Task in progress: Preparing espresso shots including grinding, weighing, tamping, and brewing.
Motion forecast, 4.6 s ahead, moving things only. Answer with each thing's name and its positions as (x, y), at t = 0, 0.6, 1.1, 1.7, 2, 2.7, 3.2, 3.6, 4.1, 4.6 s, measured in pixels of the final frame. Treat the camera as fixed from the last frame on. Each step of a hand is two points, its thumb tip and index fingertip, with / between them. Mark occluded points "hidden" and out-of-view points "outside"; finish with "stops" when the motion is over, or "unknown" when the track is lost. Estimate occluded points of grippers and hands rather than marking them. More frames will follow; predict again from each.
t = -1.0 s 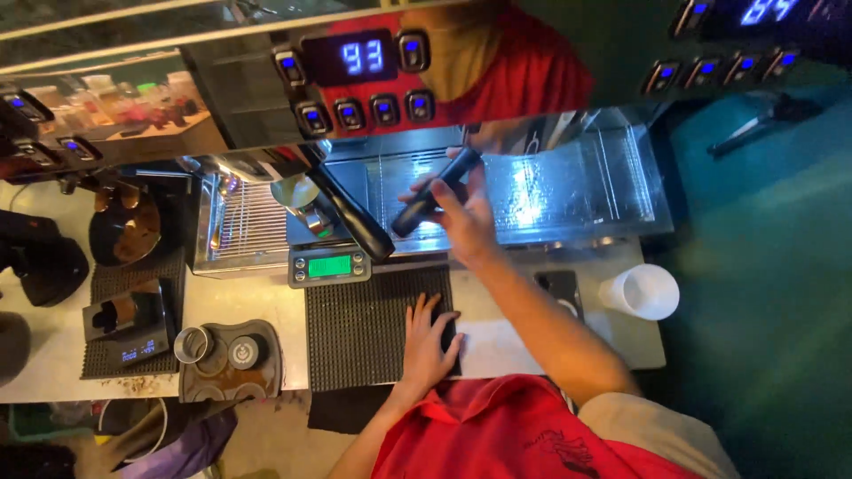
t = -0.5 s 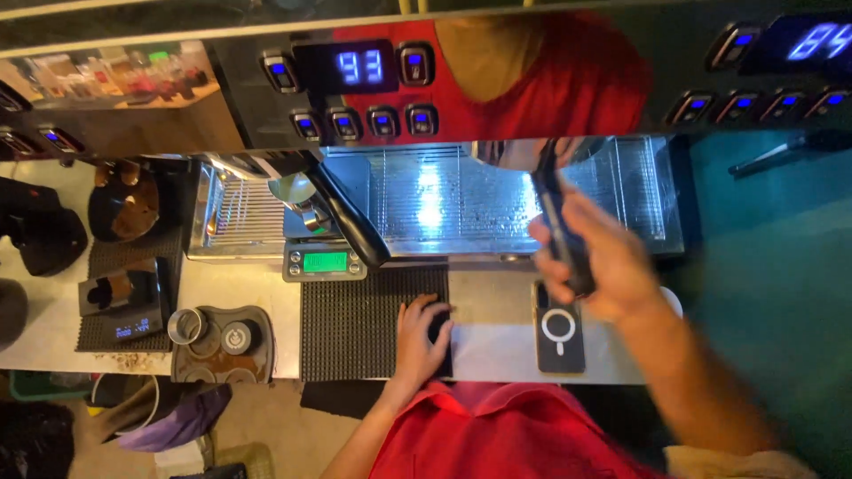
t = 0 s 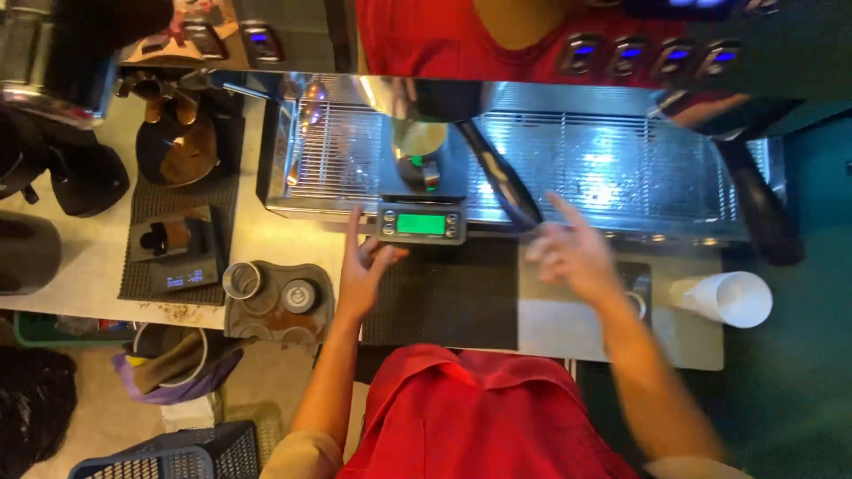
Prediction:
black-handled portafilter: (493, 166) (493, 166) (493, 166) (493, 166) (493, 166) (378, 163) (223, 333) (155, 359) (165, 358) (171, 363)
black scale with green display: (422, 208) (497, 214) (595, 217) (598, 210) stops
small steel pitcher: (418, 153) (512, 139) (609, 159) (627, 156) (627, 156) (627, 156) hidden hidden hidden hidden
brown and yellow cleaning cloth: (168, 362) (168, 362) (168, 362) (168, 362) (168, 362) (168, 362) (168, 362) (160, 365) (127, 363) (150, 346)
left hand: (391, 252)/(354, 214) (476, 248)/(452, 196) (571, 250)/(543, 196) (500, 285)/(494, 270) (439, 286)/(430, 272) (389, 323)/(398, 309) (208, 395)/(227, 390) (106, 373)/(145, 372) (91, 381)/(112, 395) (105, 366)/(138, 354)
right hand: (558, 222)/(561, 190) (531, 222)/(544, 197) (626, 225)/(636, 190) outside (530, 186)/(490, 188) (358, 167)/(381, 156) (254, 340)/(240, 343) (193, 376)/(175, 352) (191, 384)/(183, 353) (189, 399)/(189, 375)

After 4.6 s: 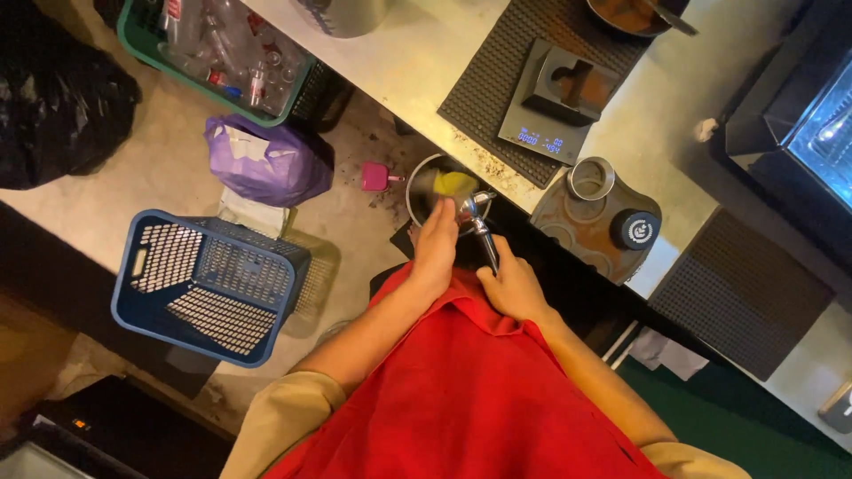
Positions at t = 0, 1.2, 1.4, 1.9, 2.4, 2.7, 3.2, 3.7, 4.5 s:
black-handled portafilter: (479, 226) (479, 213) (473, 218) (471, 211) (616, 281) (698, 286) (666, 193) (599, 81) (598, 87)
brown and yellow cleaning cloth: (450, 190) (445, 202) (420, 208) (415, 195) stops
metal dosing ring: (591, 178) (591, 178) (591, 178) (591, 178) (591, 178) (632, 202) (661, 167) (566, 73) (568, 70)
left hand: (450, 202)/(445, 195) (461, 243)/(458, 204) (442, 221)/(434, 230) (367, 203)/(343, 193) (620, 224)/(643, 195) (621, 231)/(660, 188) (664, 218)/(678, 112) (541, 116)/(562, 42) (535, 197)/(539, 187)
right hand: (488, 274)/(482, 245) (493, 256)/(474, 247) (487, 259)/(483, 230) (486, 257)/(483, 226) (625, 315)/(618, 301) (713, 318)/(695, 312) (683, 231)/(681, 216) (618, 95)/(632, 80) (580, 210)/(587, 190)

